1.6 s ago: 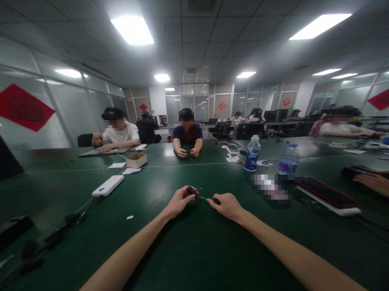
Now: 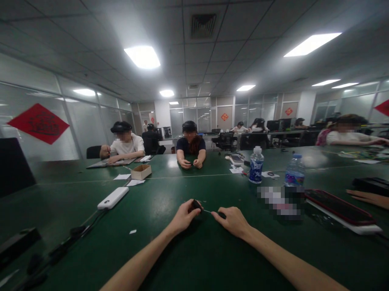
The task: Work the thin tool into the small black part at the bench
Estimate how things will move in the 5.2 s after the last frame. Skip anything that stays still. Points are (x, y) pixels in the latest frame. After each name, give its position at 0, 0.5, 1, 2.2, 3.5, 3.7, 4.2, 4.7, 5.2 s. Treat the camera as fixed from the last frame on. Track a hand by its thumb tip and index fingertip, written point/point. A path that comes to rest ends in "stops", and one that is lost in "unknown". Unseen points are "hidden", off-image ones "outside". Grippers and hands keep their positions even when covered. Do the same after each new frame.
right hand: (213, 210)/(217, 218) (212, 213)/(217, 219) (211, 213)/(217, 219) (212, 215)/(218, 220) stops

